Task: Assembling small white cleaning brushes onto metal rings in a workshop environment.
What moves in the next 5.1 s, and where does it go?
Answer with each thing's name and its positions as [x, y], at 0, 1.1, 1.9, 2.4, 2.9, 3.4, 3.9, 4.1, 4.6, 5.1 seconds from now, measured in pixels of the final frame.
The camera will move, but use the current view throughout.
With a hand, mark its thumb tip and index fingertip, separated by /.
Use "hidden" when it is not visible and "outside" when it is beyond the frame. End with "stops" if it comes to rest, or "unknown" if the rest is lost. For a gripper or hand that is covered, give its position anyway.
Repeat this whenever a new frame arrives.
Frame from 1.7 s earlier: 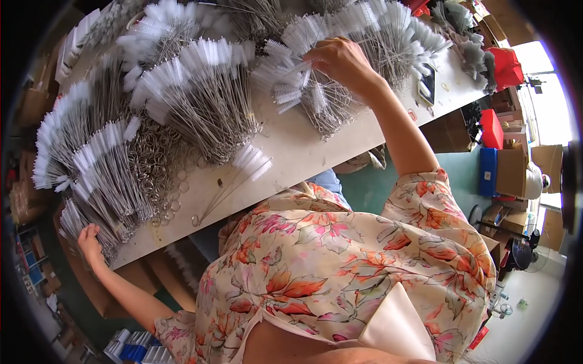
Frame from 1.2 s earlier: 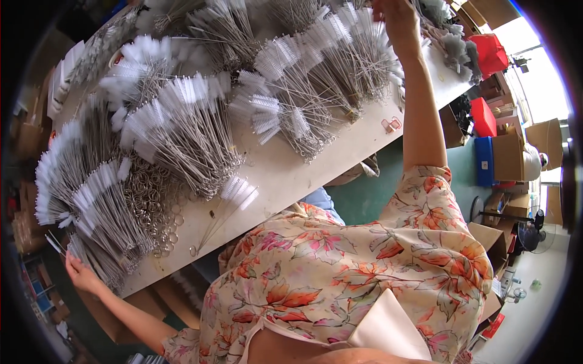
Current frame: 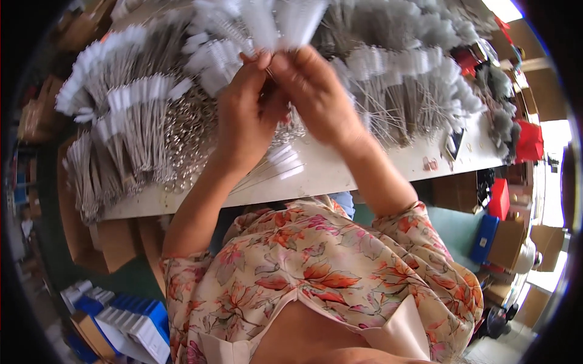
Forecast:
white brush set on a metal ring: [269, 169] [269, 169] [217, 194] [208, 173] [213, 175] [204, 174] [187, 179] [179, 190] [148, 229] [169, 260]
bunch of white wire brushes: [276, 45] [249, 179] [260, 170] [236, 193] [222, 172] [215, 182] [196, 181] [195, 195] [173, 224] [166, 261]
left hand: [276, 86]/[281, 70] [231, 172]/[223, 151] [204, 187]/[203, 187] [188, 173]/[197, 165] [194, 169]/[182, 143] [176, 164]/[177, 132] [174, 158]/[180, 149] [159, 171]/[169, 156] [121, 202]/[138, 192] [192, 225]/[192, 224]
right hand: [285, 62]/[274, 47] [231, 158]/[232, 170] [233, 191]/[228, 189] [220, 181]/[219, 185] [214, 154]/[209, 158] [204, 164]/[203, 163] [203, 162]/[201, 160] [193, 173]/[190, 170] [171, 207]/[165, 196] [215, 201]/[214, 201]

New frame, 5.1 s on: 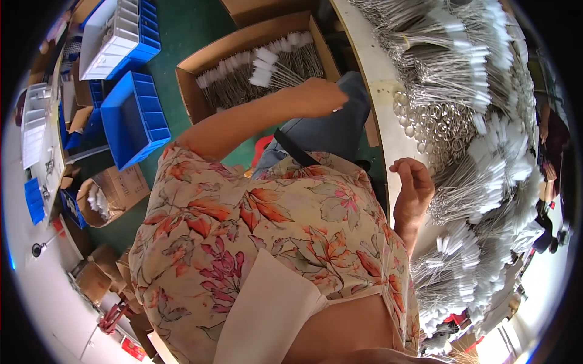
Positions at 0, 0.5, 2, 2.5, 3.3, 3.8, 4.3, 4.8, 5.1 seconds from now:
white brush set on a metal ring: [281, 75] [242, 82] hidden hidden hidden hidden hidden hidden hidden
bunch of white wire brushes: [281, 71] [242, 79] hidden hidden hidden hidden hidden hidden hidden
bunch of white wire brushes: hidden hidden hidden [501, 173] [474, 266] [494, 279] [520, 237] [484, 214] [446, 181]
left hand: [331, 104]/[331, 102] [260, 108]/[260, 103] [496, 81]/[493, 72] [497, 74]/[494, 69] [509, 50]/[505, 52] [470, 37]/[472, 49] [505, 200]/[502, 200] [466, 220]/[480, 215] [455, 205]/[460, 202]
right hand: [403, 165]/[400, 162] [387, 157]/[385, 154] [522, 213]/[520, 208] [502, 175]/[497, 179] [470, 277]/[471, 273] [489, 285]/[488, 287] [518, 242]/[520, 238] [460, 231]/[486, 214] [460, 254]/[456, 240]

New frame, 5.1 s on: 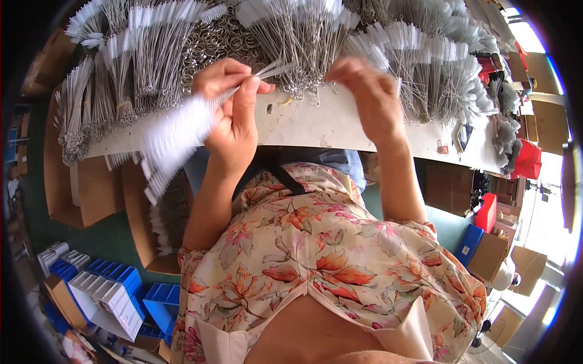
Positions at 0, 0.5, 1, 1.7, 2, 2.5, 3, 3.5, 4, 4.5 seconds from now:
bunch of white wire brushes: [211, 107] hidden hidden [262, 93] [320, 100] [342, 75] [235, 77] [322, 100] [300, 111] [300, 111]
metal split ring: hidden [326, 108] [297, 94] [246, 74] [257, 82] [247, 99] [230, 75] [239, 88] [235, 134] [235, 134]
left hand: [259, 82]/[252, 76] [304, 140]/[303, 126] [292, 144]/[286, 133] [231, 76]/[242, 72] [243, 80]/[251, 72] [242, 109]/[246, 78] [223, 85]/[223, 53] [208, 64]/[211, 46] [159, 50]/[152, 54] [99, 55]/[92, 63]
right hand: [351, 69]/[326, 75] [337, 99]/[336, 107] [301, 144]/[301, 153] [271, 97]/[267, 86] [270, 107]/[264, 95] [272, 115]/[266, 109] [245, 70]/[240, 81] [254, 104]/[248, 97] [296, 20]/[299, 19] [317, 2]/[318, 11]

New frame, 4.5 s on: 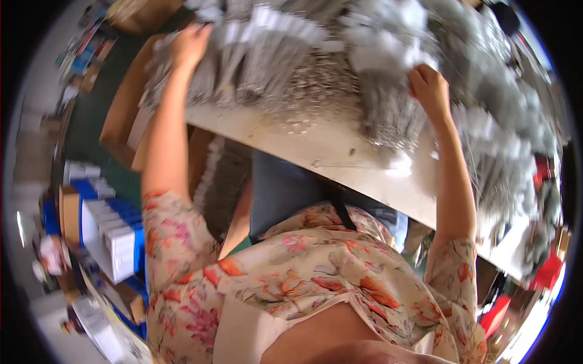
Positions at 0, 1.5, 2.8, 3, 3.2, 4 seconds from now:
bunch of white wire brushes: [410, 56] [494, 124] [412, 91] [361, 158] [407, 177] hidden
left hand: [205, 34]/[196, 37] [160, 54]/[165, 51] [423, 113]/[427, 101] [414, 123]/[417, 119] [396, 164]/[408, 157] [338, 179]/[338, 168]
right hand: [412, 66]/[410, 75] [492, 140]/[488, 139] [448, 121]/[440, 101] [443, 130]/[425, 122] [437, 128]/[427, 127] [384, 193]/[379, 195]

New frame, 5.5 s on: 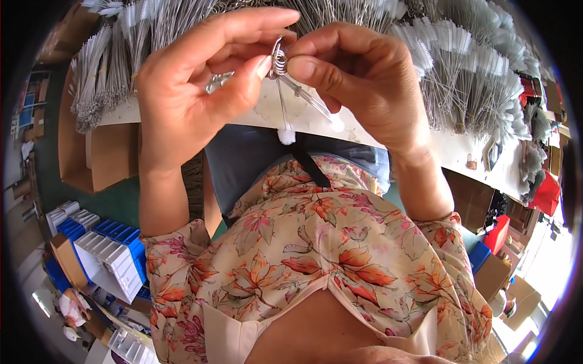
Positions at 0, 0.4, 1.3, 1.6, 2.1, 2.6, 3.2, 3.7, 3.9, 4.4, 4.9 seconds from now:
bunch of white wire brushes: [283, 109] [267, 106] [193, 128] [136, 176] [187, 188] hidden hidden hidden hidden hidden hidden
metal split ring: [277, 55] [258, 57] [179, 87] [125, 147] hidden hidden hidden hidden hidden hidden hidden
bunch of white wire brushes: [308, 96] [290, 109] [215, 137] [127, 185] [183, 186] hidden hidden hidden hidden hidden hidden
bunch of white wire brushes: hidden hidden hidden hidden hidden hidden hidden outside outside outside [469, 2]
left hand: [257, 59]/[276, 22] [238, 48]/[257, 45] [148, 93]/[171, 81] [111, 152]/[123, 146] [216, 175]/[215, 172] [191, 169]/[194, 164] outside outside outside outside unknown
right hand: [293, 67]/[287, 57] [289, 65]/[284, 61] [207, 112]/[209, 101] [235, 104]/[237, 100] [238, 120]/[238, 120] [234, 127]/[232, 126] outside outside outside [495, 4]/[495, 7] [472, 8]/[475, 11]

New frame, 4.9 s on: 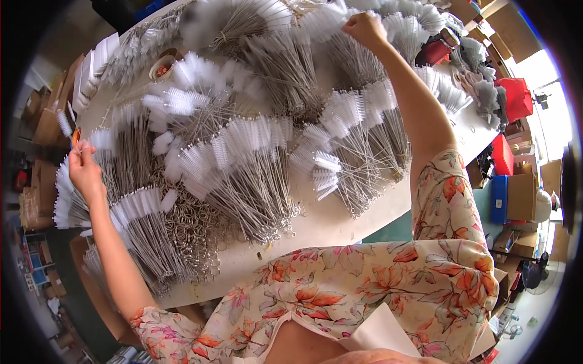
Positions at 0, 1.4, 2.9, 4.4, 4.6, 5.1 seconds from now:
bunch of white wire brushes: [339, 22] [285, 25] hidden [258, 279] [257, 281] [209, 284]
left hand: [86, 147]/[87, 142] [168, 244]/[183, 238] [275, 266]/[270, 258] [213, 287]/[209, 280] [217, 292]/[209, 283] [209, 292]/[195, 283]
right hand: [344, 26]/[349, 26] [299, 36]/[299, 30] [292, 250]/[292, 247] [234, 297]/[228, 296] [235, 299]/[228, 297] [210, 283]/[210, 282]

